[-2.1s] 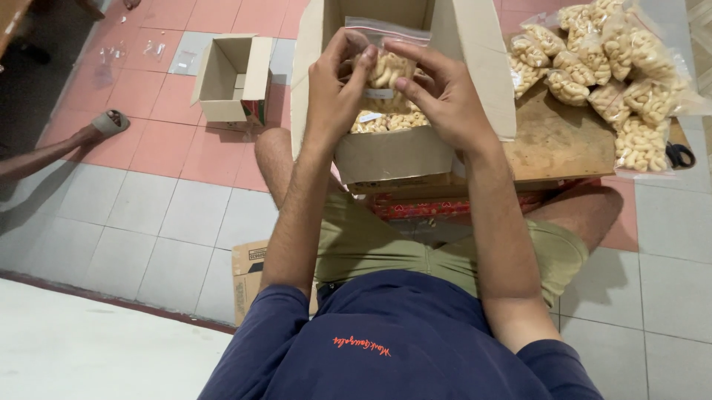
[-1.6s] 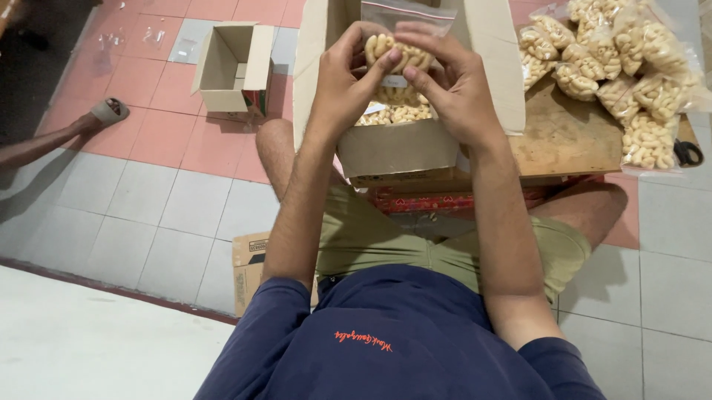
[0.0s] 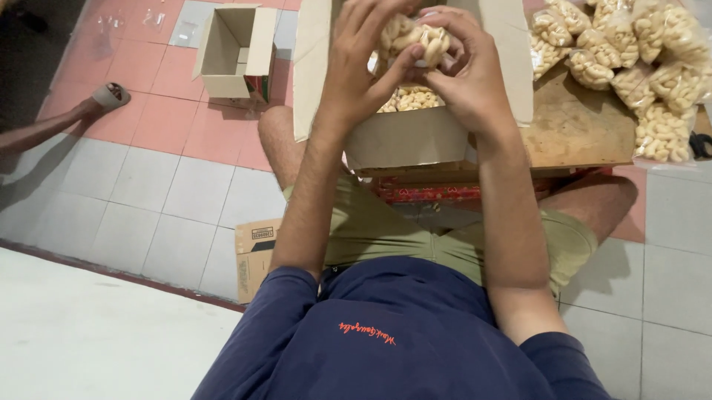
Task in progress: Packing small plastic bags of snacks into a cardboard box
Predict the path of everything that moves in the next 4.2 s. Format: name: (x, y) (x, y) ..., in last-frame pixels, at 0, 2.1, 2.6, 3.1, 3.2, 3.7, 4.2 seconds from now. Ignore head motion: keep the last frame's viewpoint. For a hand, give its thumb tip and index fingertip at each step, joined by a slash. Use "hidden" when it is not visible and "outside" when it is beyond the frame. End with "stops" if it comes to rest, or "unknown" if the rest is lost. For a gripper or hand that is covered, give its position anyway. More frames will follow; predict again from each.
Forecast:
small clear bag of snacks: (416, 42) hidden hidden (380, 25) stops
left hand: (421, 45)/(413, 4) (375, 52)/outside (372, 60)/(328, 3) (359, 66)/(326, 9) (359, 64)/(327, 10) (345, 60)/(324, 12) (345, 58)/(326, 10)

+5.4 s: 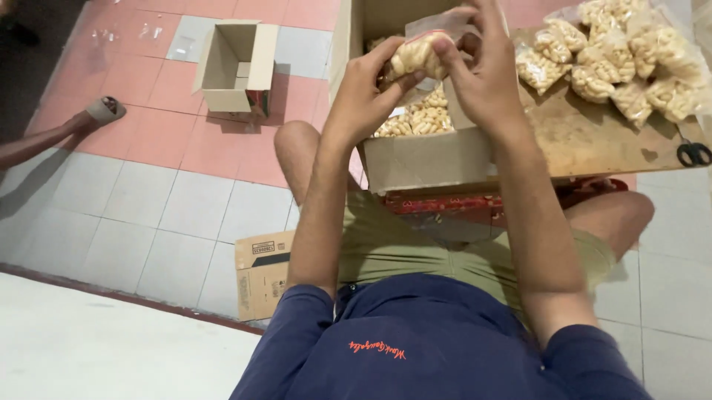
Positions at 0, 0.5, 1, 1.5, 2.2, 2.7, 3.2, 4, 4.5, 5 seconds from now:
small clear bag of snacks: (421, 53) (429, 86) (424, 94) (419, 101) (419, 96) (420, 89) (427, 92) (442, 93) (430, 75) (426, 73)
left hand: (426, 74)/(421, 53) (443, 89)/(429, 62) (423, 59)/(420, 62) (414, 66)/(419, 64) (416, 57)/(413, 62) (410, 53)/(413, 50) (413, 55)/(417, 58) (446, 89)/(431, 91) (428, 64)/(420, 52) (410, 51)/(409, 47)
right hand: (435, 34)/(454, 9) (446, 45)/(450, 49) (443, 54)/(435, 62) (439, 69)/(430, 76) (437, 59)/(431, 64) (465, 35)/(450, 50) (470, 34)/(457, 55) (443, 49)/(463, 74) (455, 44)/(459, 43) (444, 66)/(476, 14)

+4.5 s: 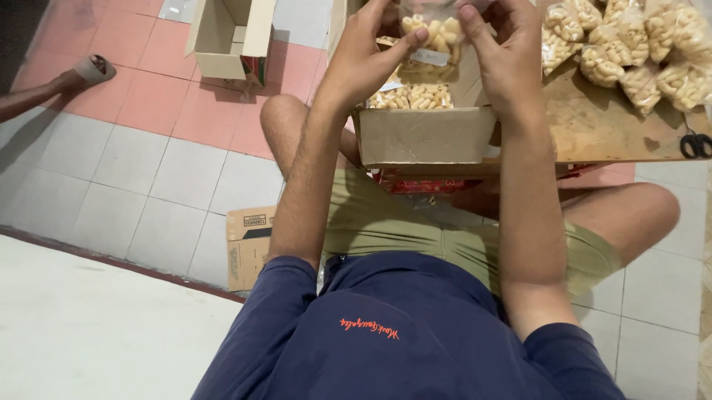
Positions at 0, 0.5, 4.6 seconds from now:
small clear bag of snacks: (429, 42) (427, 39) (432, 17)
left hand: (428, 28)/(420, 15) (408, 12)/(408, 8) (402, 0)/outside
right hand: (459, 7)/(463, 6) (446, 32)/outside unknown

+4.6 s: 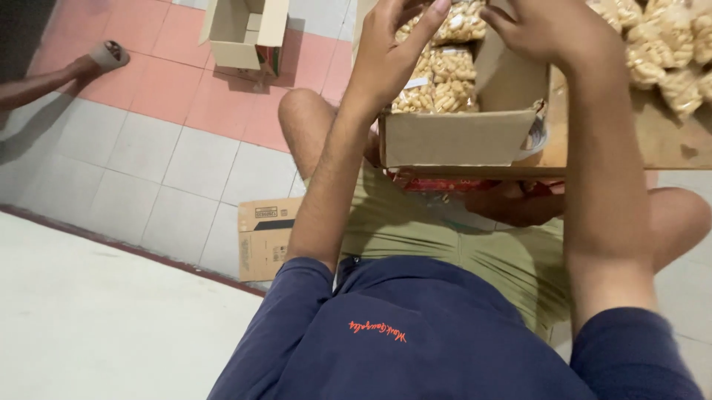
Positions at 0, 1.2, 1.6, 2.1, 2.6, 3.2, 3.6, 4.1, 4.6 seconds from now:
small clear bag of snacks: (645, 64) (645, 67) (707, 57) (554, 42) (485, 41) (487, 43) (483, 44) (483, 36) (480, 44)
left hand: (443, 9)/outside (456, 2)/(458, 6) (462, 12)/(465, 9) (489, 58)/(492, 29) (470, 22)/(467, 16) (476, 36)/(469, 20) (478, 35)/(467, 24) (474, 28)/(466, 20) (469, 21)/(466, 24)

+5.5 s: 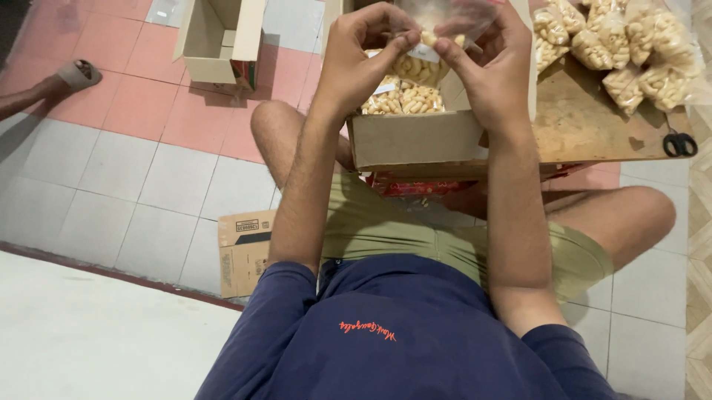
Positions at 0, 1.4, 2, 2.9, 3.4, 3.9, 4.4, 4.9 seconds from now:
small clear bag of snacks: (426, 51) (419, 52) (421, 45) (418, 42) (419, 40) (429, 33) (431, 26) (431, 24)
left hand: (419, 32)/(418, 34) (419, 28)/(420, 30) (422, 34)/(419, 33) (417, 35)/(420, 25) (418, 32)/(413, 13) (438, 65)/outside (426, 49)/(417, 16) (420, 44)/(416, 9)
right hand: (432, 38)/(456, 12) (441, 35)/(427, 18) (444, 34)/(439, 3) (410, 68)/(423, 21) (418, 57)/(425, 25) (438, 42)/(444, 12) (434, 42)/(448, 7) (419, 50)/(446, 4)

